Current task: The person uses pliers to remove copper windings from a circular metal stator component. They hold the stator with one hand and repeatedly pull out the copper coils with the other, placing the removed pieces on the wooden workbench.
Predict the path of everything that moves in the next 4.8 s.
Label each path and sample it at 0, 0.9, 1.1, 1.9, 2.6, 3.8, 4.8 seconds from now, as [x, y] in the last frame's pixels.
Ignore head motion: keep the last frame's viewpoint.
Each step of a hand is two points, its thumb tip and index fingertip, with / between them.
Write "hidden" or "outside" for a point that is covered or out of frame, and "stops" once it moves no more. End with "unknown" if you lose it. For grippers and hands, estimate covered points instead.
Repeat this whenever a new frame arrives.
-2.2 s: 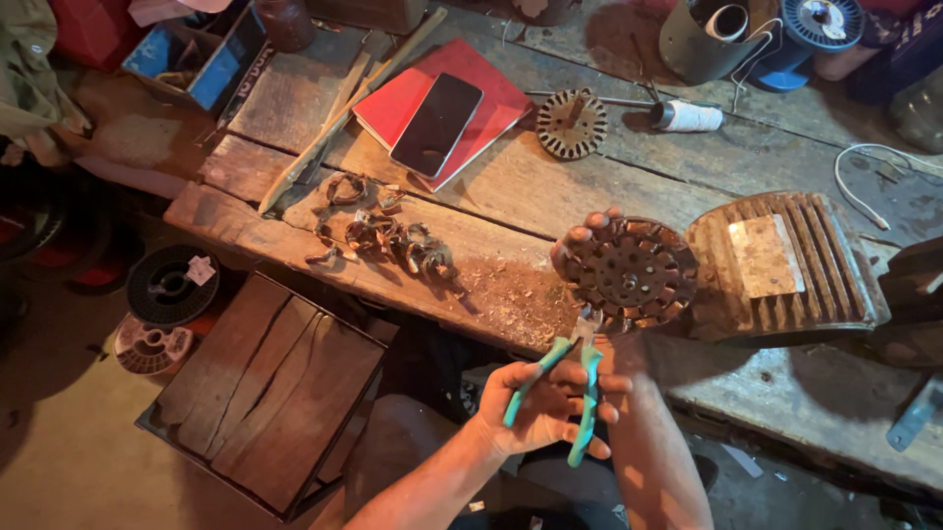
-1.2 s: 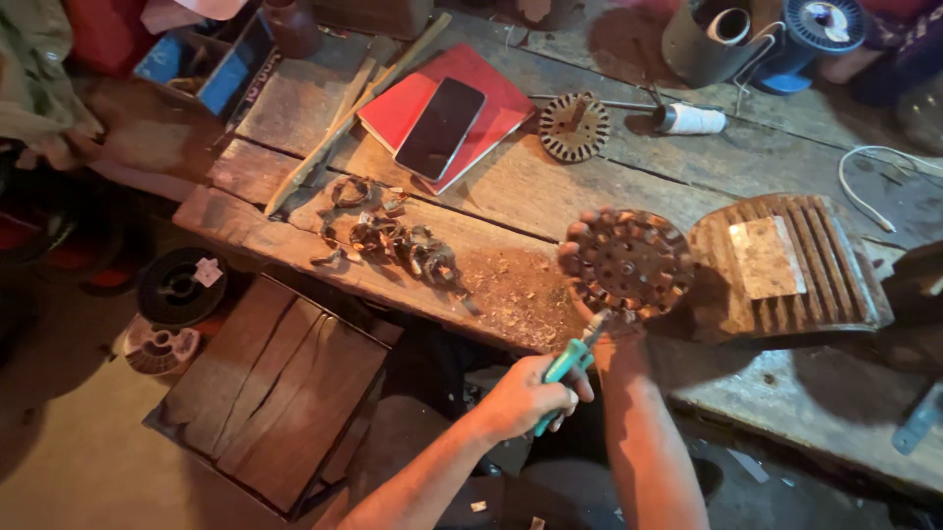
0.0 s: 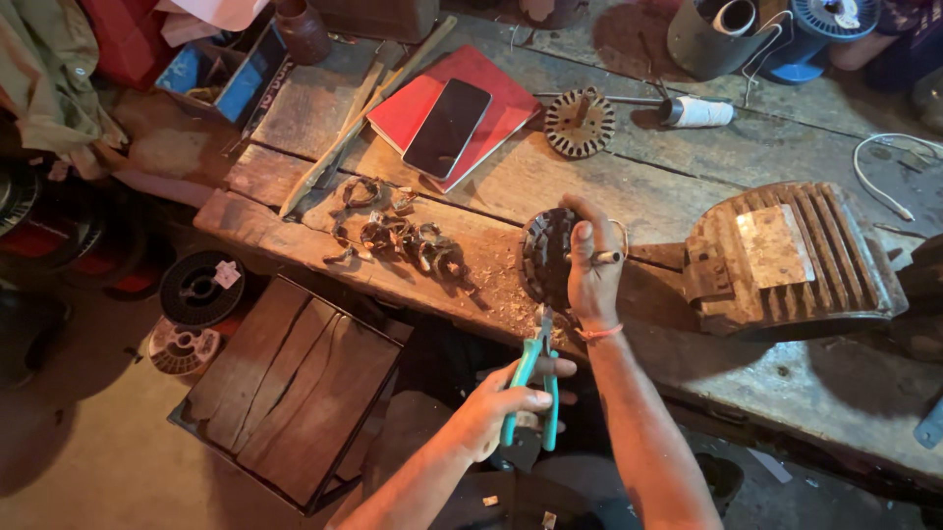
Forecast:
teal-handled pliers: [538, 358] [511, 349] [502, 340] [519, 337] [530, 364] [526, 357] [398, 270]
dark round stator with copper windings: [561, 259] [549, 261] [549, 264] [550, 264] [545, 266] stops
left hand: [542, 401]/[567, 368] [527, 367]/[530, 369] [499, 333]/[520, 351] [527, 368]/[513, 369] [509, 374]/[557, 372] [521, 390]/[512, 369] [376, 271]/[415, 256]
right hand: [581, 226]/[569, 203] [552, 230]/[552, 209] [556, 229]/[550, 215] [558, 230]/[550, 218] [552, 231]/[544, 222] stops

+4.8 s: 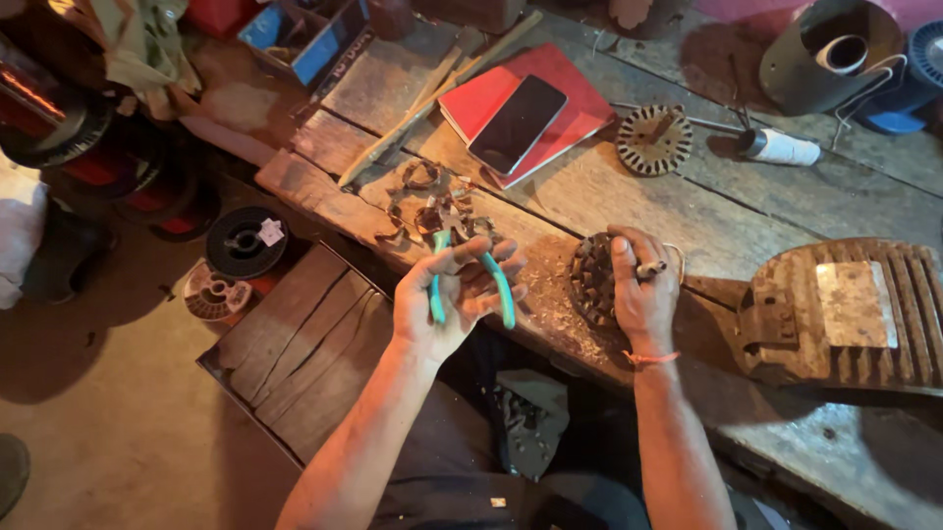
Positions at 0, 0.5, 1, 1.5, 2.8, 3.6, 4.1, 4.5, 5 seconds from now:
teal-handled pliers: [463, 256] [571, 363] [568, 360] [568, 370] [558, 372] [567, 377] [581, 372] [532, 366] [516, 363]
left hand: [441, 253]/[482, 244] [555, 383]/[598, 379] [559, 360]/[599, 371] [559, 363]/[572, 392] [547, 358]/[542, 396] [564, 357]/[570, 394] [566, 381]/[588, 395] [528, 396]/[553, 383] [514, 380]/[538, 384]
right hand: [620, 243]/[615, 234] [625, 242]/[621, 229] [624, 249]/[619, 231] [624, 258]/[615, 233] [617, 265]/[611, 235] [615, 268]/[612, 239] [629, 255]/[620, 228] [610, 265]/[605, 234] [604, 267]/[601, 235]

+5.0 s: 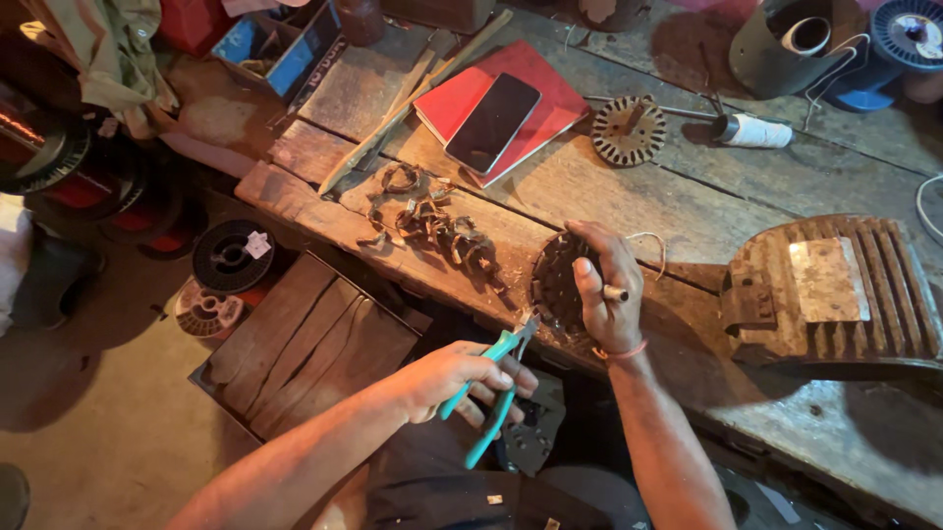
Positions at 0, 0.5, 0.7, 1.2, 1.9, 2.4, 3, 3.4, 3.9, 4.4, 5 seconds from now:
teal-handled pliers: [501, 361] [487, 355] [505, 349] [492, 352] [496, 342] [497, 332] [499, 339] [544, 370] [539, 368] [551, 373] [547, 361]
dark round stator with copper windings: [569, 281] [566, 284] [566, 280] [565, 283] [560, 275] [561, 276] [572, 272] stops
left hand: [499, 379]/[525, 381] [509, 349]/[506, 380] [511, 372]/[489, 371] [515, 334]/[506, 376] [519, 339]/[512, 366] [523, 344]/[499, 361] [511, 365]/[494, 356] [541, 388]/[569, 380] [539, 405]/[567, 389] [531, 400]/[576, 387] [540, 371]/[566, 369]
right hand: [579, 260]/[576, 228] [574, 266]/[569, 235] [578, 258]/[574, 231] [573, 261]/[569, 234] [572, 245]/[569, 221] [572, 247]/[565, 226] [584, 237]/[576, 219] [602, 229]/[588, 213] [603, 231]/[588, 217] [597, 234]/[582, 218] [594, 239]/[583, 222]

